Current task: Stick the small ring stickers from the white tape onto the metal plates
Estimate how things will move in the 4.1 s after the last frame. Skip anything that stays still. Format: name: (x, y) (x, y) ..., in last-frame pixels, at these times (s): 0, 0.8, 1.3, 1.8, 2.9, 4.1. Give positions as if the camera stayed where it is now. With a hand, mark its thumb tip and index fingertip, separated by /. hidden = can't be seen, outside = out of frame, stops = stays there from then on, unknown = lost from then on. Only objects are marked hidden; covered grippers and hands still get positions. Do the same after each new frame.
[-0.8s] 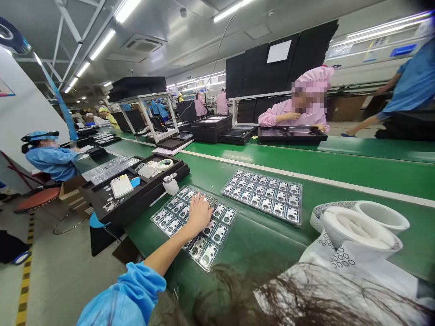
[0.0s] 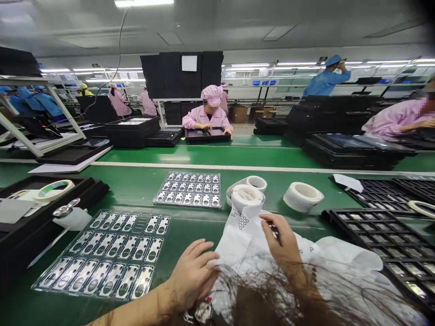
white backing tape with ring stickers: (241, 237) (255, 229) (253, 233) (254, 235) stops
left hand: (214, 271)/(221, 274) (254, 221)/(256, 215) (255, 220)/(257, 219) (255, 222)/(255, 219) (253, 219)/(253, 220) (251, 219)/(253, 220)
right hand: (263, 226)/(259, 221) (257, 218)/(254, 220) (258, 220)/(254, 222) (258, 219)/(255, 222) (263, 225)/(264, 224) (260, 229)/(259, 230)

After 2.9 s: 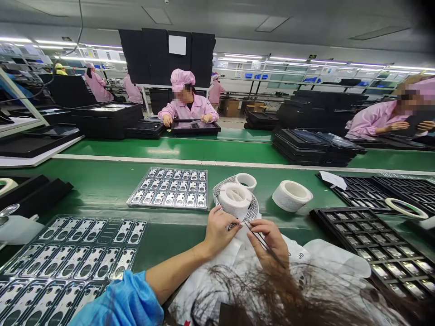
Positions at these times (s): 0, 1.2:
right hand: (252, 233)/(253, 231) (248, 236)/(247, 238)

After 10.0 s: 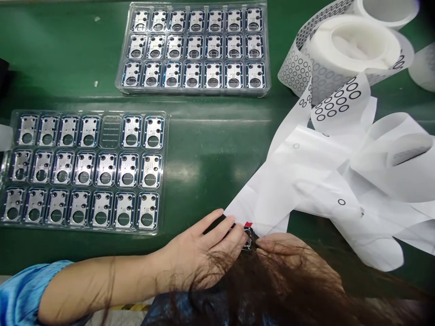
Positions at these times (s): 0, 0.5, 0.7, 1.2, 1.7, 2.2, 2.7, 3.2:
metal plate with blue rim: (245, 238) (245, 239) (246, 241) (238, 246) hidden hidden hidden hidden
black tweezers: hidden (264, 238) (265, 238) hidden (344, 136) (321, 122) (354, 119) (341, 122)
white backing tape with ring stickers: (323, 131) (323, 131) (323, 131) (323, 131) (294, 128) (286, 119) (280, 127) (283, 129)
left hand: (228, 256)/(246, 238) (233, 258)/(247, 236) (244, 268)/(246, 233) (253, 206)/(262, 195) (295, 107)/(302, 87) (294, 103)/(293, 99) (294, 107)/(296, 104) (294, 107)/(302, 106)

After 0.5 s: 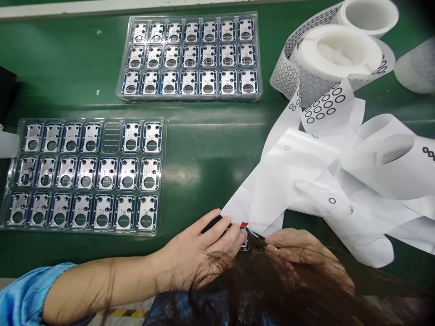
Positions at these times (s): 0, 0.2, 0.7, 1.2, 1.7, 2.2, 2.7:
metal plate with blue rim: (241, 239) (242, 240) (234, 245) hidden hidden hidden hidden
black tweezers: (260, 237) (260, 237) hidden (332, 137) (311, 125) (341, 121) (330, 125)
white backing tape with ring stickers: (316, 136) (316, 136) (316, 136) (287, 130) (280, 122) (275, 129) (278, 131)
left hand: (231, 258)/(244, 236) (241, 268)/(243, 233) (248, 206)/(257, 195) (287, 111)/(293, 92) (285, 107)/(285, 103) (285, 111)/(288, 107) (285, 111)/(293, 110)
right hand: (261, 255)/(269, 261) (277, 246)/(278, 260) outside (325, 116)/(316, 115) (306, 108)/(300, 102) (318, 115)/(319, 114) (304, 120)/(305, 122)

